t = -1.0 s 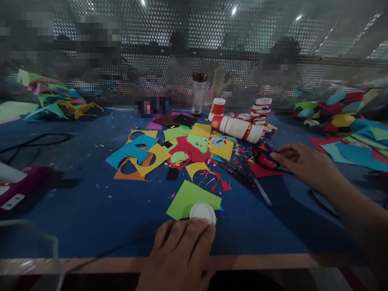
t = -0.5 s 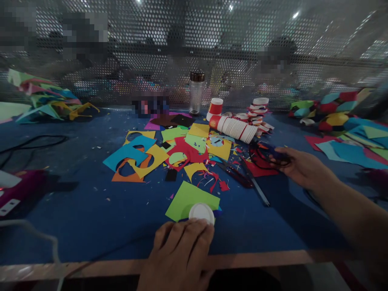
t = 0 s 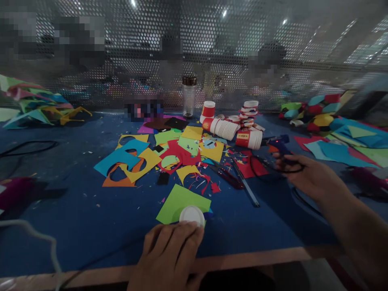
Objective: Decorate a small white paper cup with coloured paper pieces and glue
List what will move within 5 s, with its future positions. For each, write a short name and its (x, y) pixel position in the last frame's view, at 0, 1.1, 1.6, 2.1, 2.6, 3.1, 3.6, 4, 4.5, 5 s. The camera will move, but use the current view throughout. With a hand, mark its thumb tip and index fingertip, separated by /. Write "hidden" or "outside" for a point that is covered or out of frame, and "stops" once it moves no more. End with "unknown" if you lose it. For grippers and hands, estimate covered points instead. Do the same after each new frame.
blue hot glue gun: (279, 147) (328, 141) (298, 134) (318, 131) (286, 137) (243, 184) (242, 193) (235, 188) (221, 179) (200, 176)
short stack of red and white cut cups: (249, 139) (285, 138) (247, 139) (244, 140) stops
left hand: (207, 254)/(203, 230) (206, 252)/(203, 230) (202, 246)/(202, 230) (195, 242)/(202, 230) (204, 251)/(203, 230) (201, 250)/(202, 230) (200, 247)/(203, 228) stops
right hand: (283, 159)/(289, 156) (320, 171)/(335, 167) (296, 161)/(312, 158) (301, 162)/(310, 158) (292, 168)/(297, 161) (237, 203)/(261, 223) (238, 206)/(248, 216) (231, 209)/(253, 218) (219, 197)/(241, 202) (200, 191)/(224, 191)

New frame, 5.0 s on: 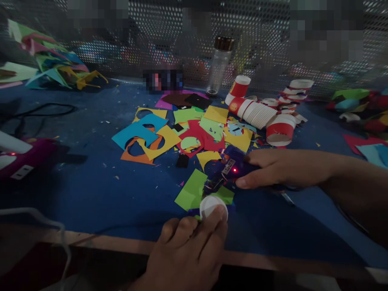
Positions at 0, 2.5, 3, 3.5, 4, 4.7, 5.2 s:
blue hot glue gun: (230, 167) (289, 244) (285, 254) (280, 277) (270, 284) outside outside
small white paper cup: (213, 209) (215, 216) stops
left hand: (219, 242)/(225, 221) (212, 218)/(225, 215) (218, 229)/(224, 218) (217, 228)/(226, 220) (216, 226)/(224, 218) (210, 214)/(224, 215) (212, 217)/(223, 214)
right hand: (232, 185)/(259, 189) (280, 261)/(292, 277) (278, 261)/(281, 271) (282, 280)/outside unknown

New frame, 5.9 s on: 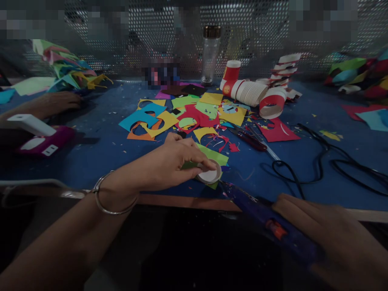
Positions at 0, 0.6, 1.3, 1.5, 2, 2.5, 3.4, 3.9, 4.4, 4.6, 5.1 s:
blue hot glue gun: (273, 225) (271, 213) (267, 234) (265, 235) (250, 233) (229, 229) (237, 236) (288, 213) (332, 193) (330, 186) (319, 179)
left hand: (207, 172)/(217, 173) (204, 171)/(218, 173) (205, 171)/(218, 173) (205, 171)/(218, 173) (200, 165)/(217, 172) (191, 162)/(215, 164) (191, 162)/(212, 168) (193, 163)/(214, 167) (183, 159)/(179, 154) (188, 160)/(178, 155) (185, 162)/(188, 147)
right hand: (281, 222)/(276, 232) (280, 210)/(279, 225) (276, 227)/(265, 233) (273, 228)/(270, 239) (273, 233)/(264, 243) (256, 225)/(244, 235) (266, 232)/(236, 224) unknown

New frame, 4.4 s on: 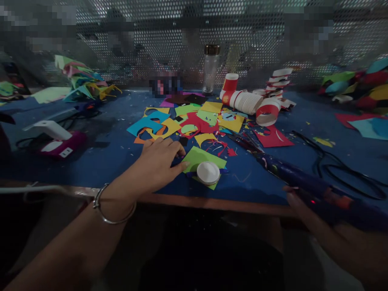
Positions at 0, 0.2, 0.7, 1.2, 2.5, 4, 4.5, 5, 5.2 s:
blue hot glue gun: (321, 194) (316, 186) (310, 181) (313, 182) (281, 216) (264, 219) (273, 220) (289, 217) (282, 216)
small white paper cup: (208, 173) (208, 173) (208, 173) (200, 162) (211, 169) stops
light green paper sheet: (204, 161) (204, 161) (204, 159) (204, 146) (229, 174) (229, 173) (229, 173) (228, 176) (221, 184)
left hand: (185, 161)/(182, 158) (189, 163)/(180, 158) (186, 164)/(190, 151) (184, 145)/(189, 142) (216, 156)/(217, 151) (208, 174)/(220, 165) (209, 175)/(219, 165) (215, 178)/(226, 157) (210, 176)/(229, 158)
right hand: (313, 206)/(276, 204) (320, 192)/(280, 193) (315, 198)/(274, 193) (323, 192)/(280, 192) (280, 213)/(269, 213) (267, 219)/(265, 226) (270, 217)/(270, 226) (281, 214)/(282, 218) (279, 213)/(279, 222)

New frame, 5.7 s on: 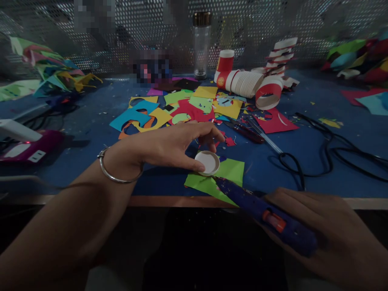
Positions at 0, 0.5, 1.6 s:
blue hot glue gun: (270, 217) (275, 212) (293, 198)
light green paper sheet: (218, 179) (218, 180) (211, 185)
right hand: (271, 210)/(270, 221) (275, 206)/(282, 224) (280, 199)/(283, 205)

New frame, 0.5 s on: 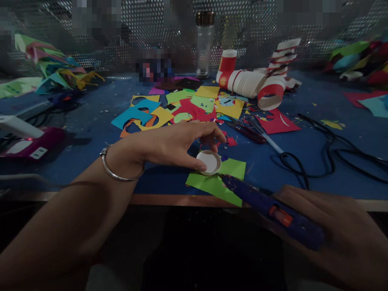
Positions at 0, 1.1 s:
blue hot glue gun: (276, 213) (295, 198)
light green paper sheet: (219, 179) (213, 184)
right hand: (277, 207)/(284, 224) (283, 199)/(285, 205)

